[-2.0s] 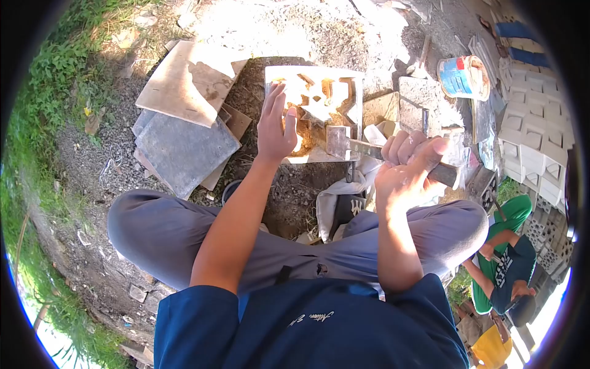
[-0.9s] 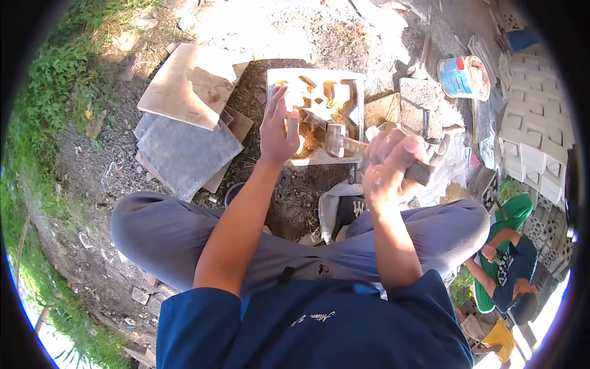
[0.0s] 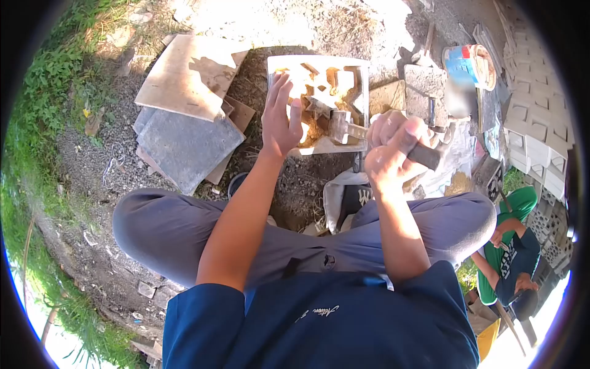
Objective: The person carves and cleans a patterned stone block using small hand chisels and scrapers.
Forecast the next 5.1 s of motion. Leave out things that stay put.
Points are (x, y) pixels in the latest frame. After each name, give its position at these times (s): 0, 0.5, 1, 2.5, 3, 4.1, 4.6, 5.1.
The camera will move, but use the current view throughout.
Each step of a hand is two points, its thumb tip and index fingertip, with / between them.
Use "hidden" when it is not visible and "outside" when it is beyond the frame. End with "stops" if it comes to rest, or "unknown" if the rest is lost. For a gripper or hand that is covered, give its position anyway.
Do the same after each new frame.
wide flat chisel with dark steel handle: (371, 136) (457, 111) (423, 123) hidden hidden hidden (412, 102) (412, 102)
small chisel with green rebar handle: hidden (424, 204) (424, 204) (448, 150) (425, 124) (400, 94) (416, 126) (392, 114)
left hand: (296, 104)/(291, 86) (325, 97)/(318, 76) (407, 130)/(414, 110) (451, 163)/(458, 123) (407, 143)/(402, 112) (322, 77)/(327, 66) (308, 108)/(298, 79) (305, 107)/(300, 78)
right hand: (408, 118)/(394, 145) (523, 105)/(510, 118) (453, 149)/(449, 146) (451, 162)/(458, 153) (447, 153)/(456, 133) (481, 106)/(463, 107) (450, 96)/(438, 124) (395, 91)/(389, 116)

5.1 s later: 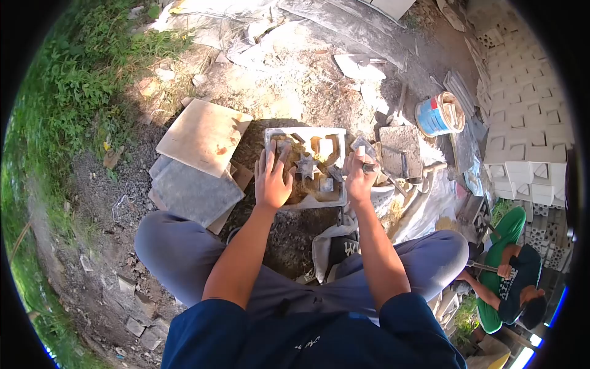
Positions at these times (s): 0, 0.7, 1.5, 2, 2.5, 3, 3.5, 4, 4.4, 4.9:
small chisel with green rebar handle: (358, 168) (358, 164) (348, 162) (342, 167) (335, 170) (337, 170) (338, 170) (350, 166) (341, 182) (330, 180)
right hand: (358, 149)/(355, 170) (366, 146)/(360, 168) (346, 142)/(347, 165) (330, 159)/(341, 172) (327, 161)/(334, 173) (331, 159)/(337, 172) (334, 158)/(336, 171) (386, 147)/(366, 162) (391, 169)/(372, 188) (362, 165)/(355, 188)

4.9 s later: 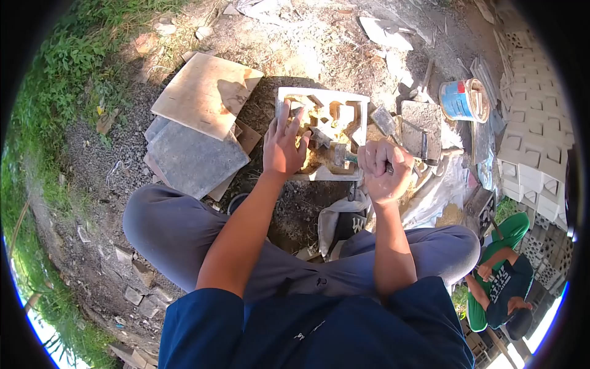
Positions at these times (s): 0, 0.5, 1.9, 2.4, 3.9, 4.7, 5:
small chisel with green rebar handle: (358, 160) (358, 157) (316, 162) (321, 165) (324, 172) (359, 175) (362, 171)
left hand: (304, 133)/(303, 108) (306, 134)/(305, 110) (257, 123)/(282, 112) (269, 123)/(285, 115) (272, 128)/(283, 122) (346, 187)/(345, 176) (369, 177)/(368, 167)
right hand: (400, 150)/(384, 173) (400, 146)/(383, 170) (340, 150)/(340, 175) (342, 148)/(333, 175) (359, 138)/(341, 164) (400, 140)/(370, 142) (396, 140)/(375, 137)

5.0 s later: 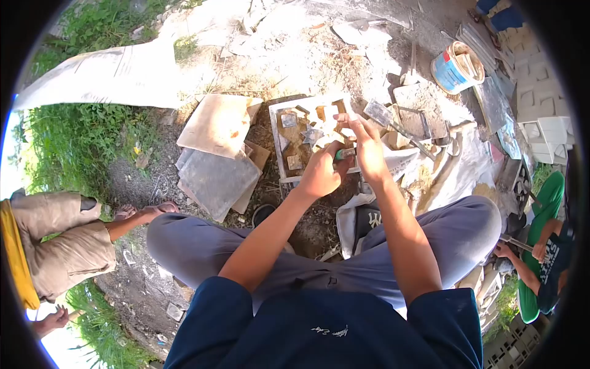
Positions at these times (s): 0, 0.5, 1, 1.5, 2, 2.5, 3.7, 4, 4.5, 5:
small chisel with green rebar handle: (341, 154) (285, 156) (307, 162) (307, 161) (309, 161) (297, 163) (294, 150) (295, 161) (279, 168) (283, 177)
left hand: (350, 159)/(346, 149) (294, 142)/(301, 148) (316, 151)/(308, 149) (309, 141)/(316, 157) (312, 144)/(318, 150) (301, 150)/(304, 152) (303, 140)/(306, 145) (300, 147)/(302, 162) (290, 158)/(291, 164) (302, 183)/(296, 172)
right hand: (357, 115)/(340, 120) (346, 135)/(354, 139) (348, 137)/(356, 144) stops

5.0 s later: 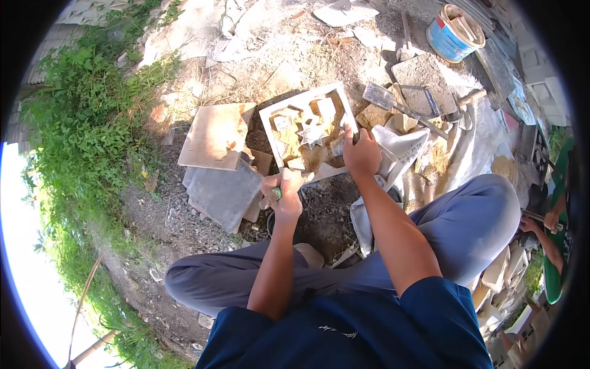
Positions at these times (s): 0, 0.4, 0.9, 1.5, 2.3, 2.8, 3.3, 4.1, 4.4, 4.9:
small chisel with green rebar handle: (280, 188) (283, 185) (271, 184) (252, 185) (263, 176) (266, 181) (255, 181) (238, 159) (257, 148) (268, 153)
left hand: (302, 191)/(293, 181) (285, 174)/(292, 181) (274, 180)/(279, 186) (236, 198)/(259, 185) (257, 160)/(269, 170) (256, 169)/(271, 184) (238, 159)/(261, 175) (242, 133)/(256, 148) (262, 128)/(275, 141) (277, 139)/(280, 135)

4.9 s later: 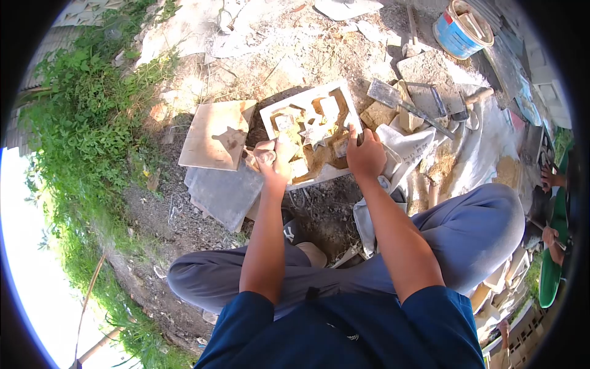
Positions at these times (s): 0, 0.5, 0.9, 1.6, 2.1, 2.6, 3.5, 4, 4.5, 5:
small chisel with green rebar handle: (269, 157) (252, 157) (255, 148) (251, 152) (260, 155) (261, 151) (290, 165) (302, 167) (292, 174) (282, 183)
left hand: (278, 142)/(281, 137) (254, 127)/(265, 141) (260, 124)/(272, 138) (251, 125)/(263, 146) (269, 125)/(279, 135) (254, 130)/(272, 145) (291, 145)/(308, 162) (310, 146)/(320, 161) (295, 152)/(304, 162) (275, 162)/(291, 176)

